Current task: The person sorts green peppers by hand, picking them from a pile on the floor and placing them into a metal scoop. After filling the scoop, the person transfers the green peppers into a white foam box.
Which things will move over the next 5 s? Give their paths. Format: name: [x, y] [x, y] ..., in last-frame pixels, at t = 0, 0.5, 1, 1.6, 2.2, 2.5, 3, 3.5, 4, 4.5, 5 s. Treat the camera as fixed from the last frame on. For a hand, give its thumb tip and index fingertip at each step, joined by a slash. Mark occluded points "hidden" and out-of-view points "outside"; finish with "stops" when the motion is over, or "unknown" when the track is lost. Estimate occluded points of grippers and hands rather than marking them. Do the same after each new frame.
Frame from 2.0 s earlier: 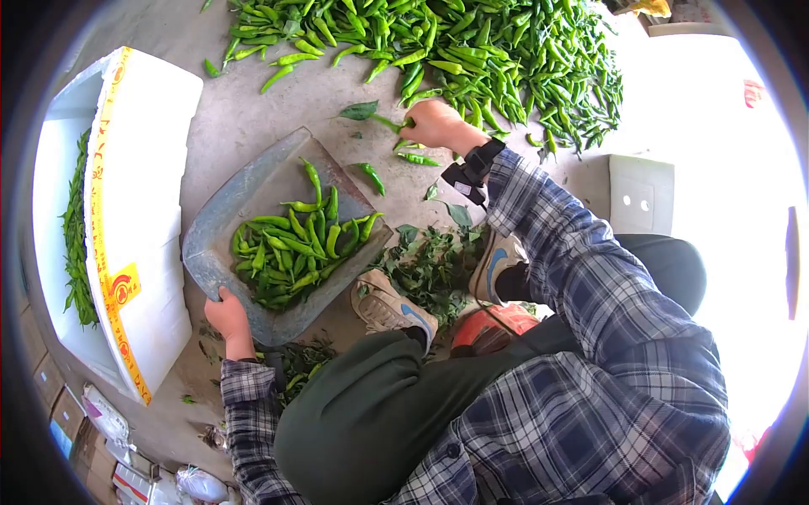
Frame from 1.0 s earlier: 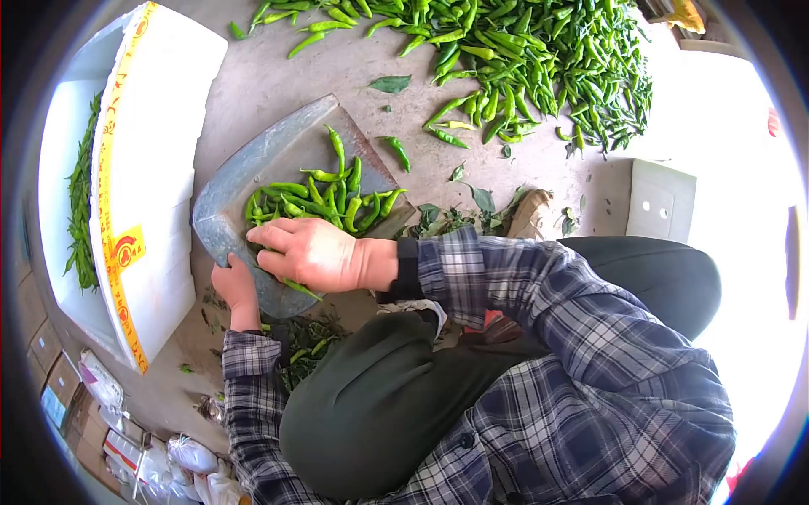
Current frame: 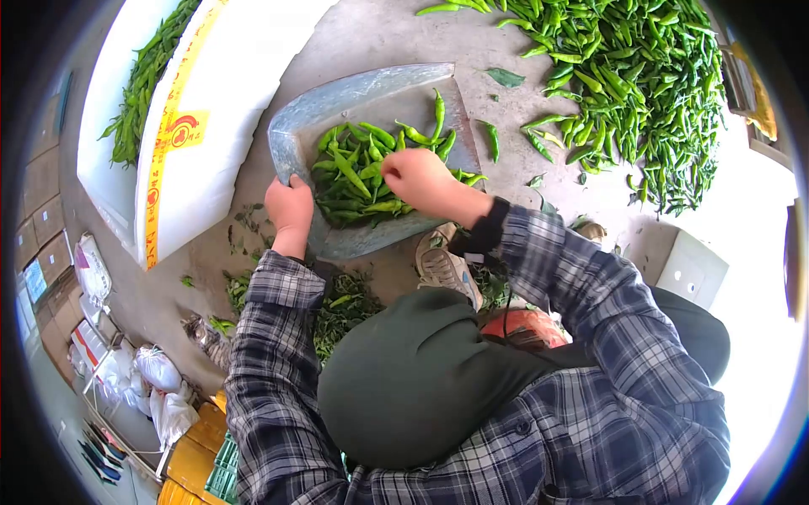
long slender green pepper: hidden hidden hidden hidden hidden hidden hidden hidden [339, 303] [339, 303] [347, 284]
left hand: [295, 174]/[292, 176] [295, 174]/[291, 177] [295, 173]/[291, 176] [294, 175]/[287, 172] [296, 173]/[290, 173] [297, 174]/[291, 173] [298, 174]/[291, 175] [298, 175]/[293, 181] [233, 232]/[238, 228] [295, 300]/[297, 296] [358, 307]/[357, 303]
right hand: [389, 178]/[388, 175] [368, 175]/[369, 173] [494, 143]/[500, 136] [549, 149]/[545, 120] [466, 166]/[460, 149] [548, 127]/[552, 133] [473, 185]/[470, 190] [538, 152]/[536, 143] [389, 284]/[373, 267] [468, 237]/[467, 232] [478, 238]/[479, 235]

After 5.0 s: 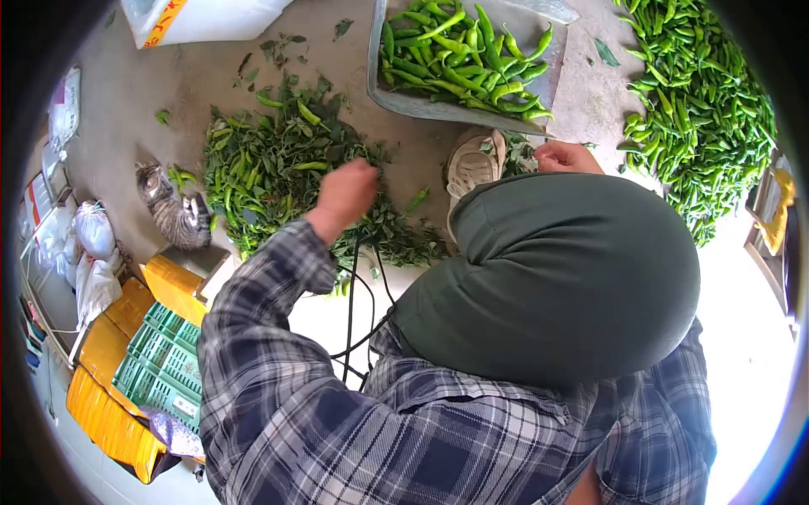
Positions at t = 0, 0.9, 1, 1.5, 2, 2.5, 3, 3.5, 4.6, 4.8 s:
long slender green pepper: [387, 143] [525, 64] [545, 62] hidden hidden hidden hidden hidden hidden hidden
handful of green peppers: hidden hidden hidden [651, 131] [618, 109] [617, 120] [626, 103] [566, 67] hidden hidden
left hand: [371, 183]/[370, 179] [483, 51]/[495, 42] [505, 45]/[515, 35] [396, 13]/[380, 6] [391, 9]/[382, 11] [392, 9]/[381, 2] [390, 10]/[378, 11] [391, 10]/[378, 8] [391, 10]/[372, 5] [387, 12]/[364, 7]
right hand: [541, 161]/[538, 161] [562, 169]/[555, 167] [564, 170]/[557, 169] [652, 135]/[659, 141] [614, 116]/[622, 103] [615, 130]/[620, 113] [626, 115]/[625, 91] [568, 91]/[568, 60] [617, 63]/[617, 60] [602, 108]/[601, 108]

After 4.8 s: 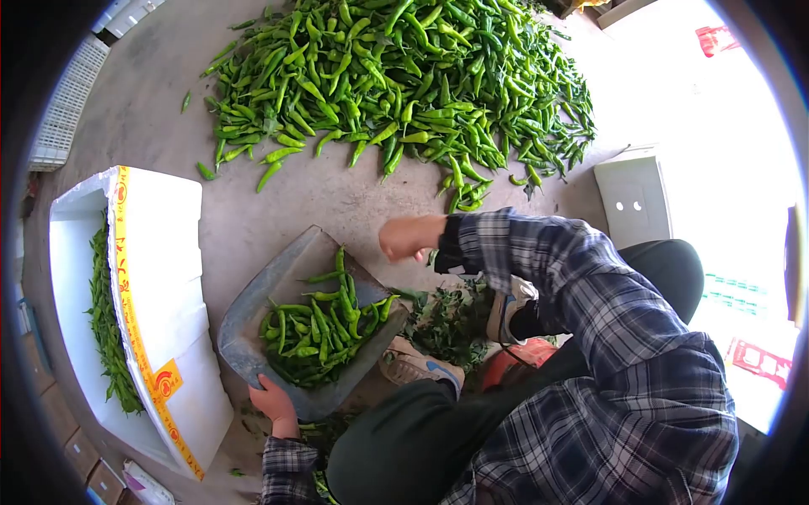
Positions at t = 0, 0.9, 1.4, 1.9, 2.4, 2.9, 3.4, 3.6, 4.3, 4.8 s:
small dark green pepper: hidden hidden [407, 165] [695, 145] hidden hidden hidden hidden hidden hidden
small bunch of green peppers: hidden hidden hidden hidden [471, 196] [469, 205] [470, 216] [456, 206] [406, 277] [349, 305]
left hand: [259, 373]/[250, 375] [260, 374]/[253, 375] [260, 374]/[252, 375] [260, 374]/[250, 376] [254, 365]/[250, 363] [254, 361]/[249, 360] [253, 360]/[248, 359] [253, 360]/[246, 359] [254, 361]/[251, 359] [254, 359]/[245, 355]
right hand: [394, 239]/[395, 237] [434, 137]/[441, 129] [411, 178]/[418, 161] [683, 150]/[689, 144] [512, 179]/[500, 168] [473, 218]/[474, 202] [465, 216]/[467, 216] [460, 224]/[461, 220] [415, 274]/[421, 265] [365, 279]/[372, 266]

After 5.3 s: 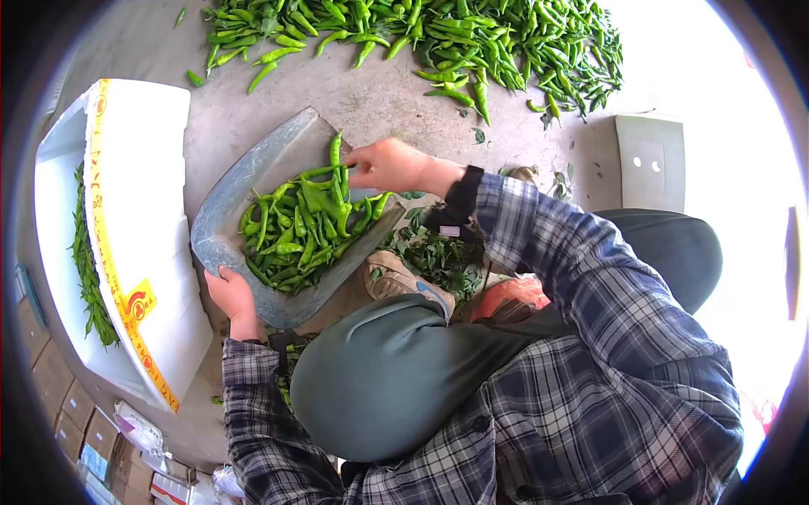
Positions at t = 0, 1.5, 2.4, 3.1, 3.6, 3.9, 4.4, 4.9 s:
right hand: [370, 164]/[360, 155] [468, 104]/[476, 92] [466, 97]/[454, 83] [435, 103]/[438, 92] [430, 97]/[433, 92] [427, 127]/[431, 118] [408, 126]/[406, 118] [429, 132]/[422, 138]

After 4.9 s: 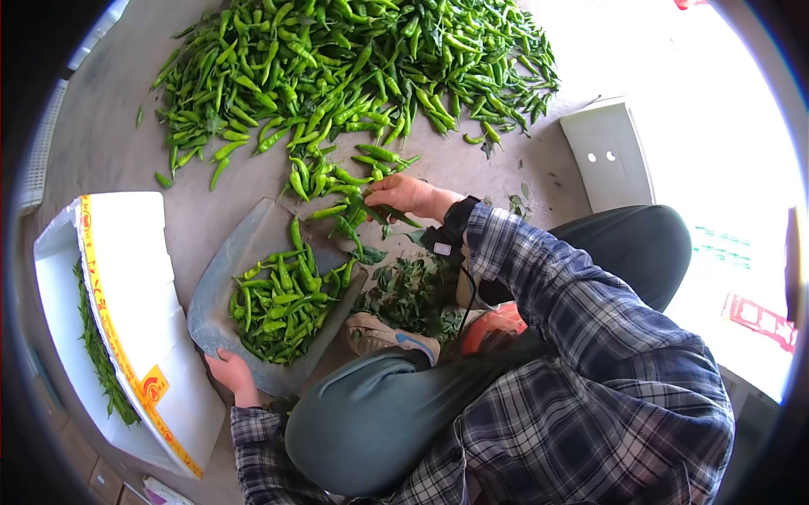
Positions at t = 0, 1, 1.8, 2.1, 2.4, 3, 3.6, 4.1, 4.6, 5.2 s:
metal scoop: [273, 300] [276, 305] [275, 307] [274, 303] [271, 303] [265, 282] [263, 249] [275, 284] stops
dark green pepper: hidden hidden hidden hidden [416, 85] [471, 89] [763, 155] hidden hidden hidden
left hand: [218, 347]/[206, 344] [218, 348]/[205, 351] [219, 348]/[206, 350] [219, 351]/[207, 348] [218, 350]/[207, 348] [225, 357]/[202, 353] [249, 361]/[237, 346] [400, 326]/[393, 316] [397, 396]/[390, 387] [329, 407]/[327, 399]
right hand: [367, 200]/[363, 207] [371, 91]/[359, 75] [356, 163]/[327, 150] [409, 111]/[397, 106] [412, 81]/[405, 86] [454, 35]/[428, 55] unknown

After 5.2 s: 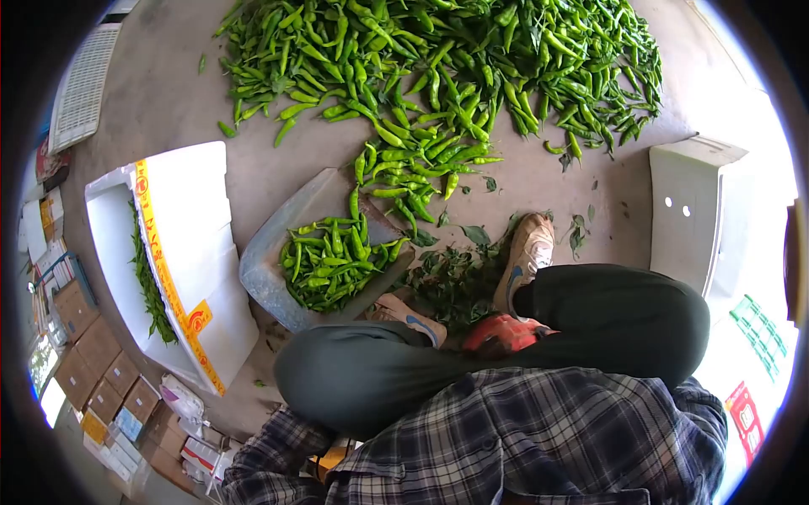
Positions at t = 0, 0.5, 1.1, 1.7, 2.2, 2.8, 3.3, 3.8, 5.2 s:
metal scoop: [322, 252] [322, 252] [322, 252] [322, 252] [322, 252] [313, 271] [312, 267] stops
left hand: [348, 365]/[349, 357] [355, 368]/[354, 359] [350, 387]/[347, 376] [338, 387]/[336, 377] [311, 392]/[311, 382] [274, 302]/[269, 297] stops
right hand: [473, 272]/[472, 257] [488, 288]/[485, 270] [608, 286]/[605, 257] unknown

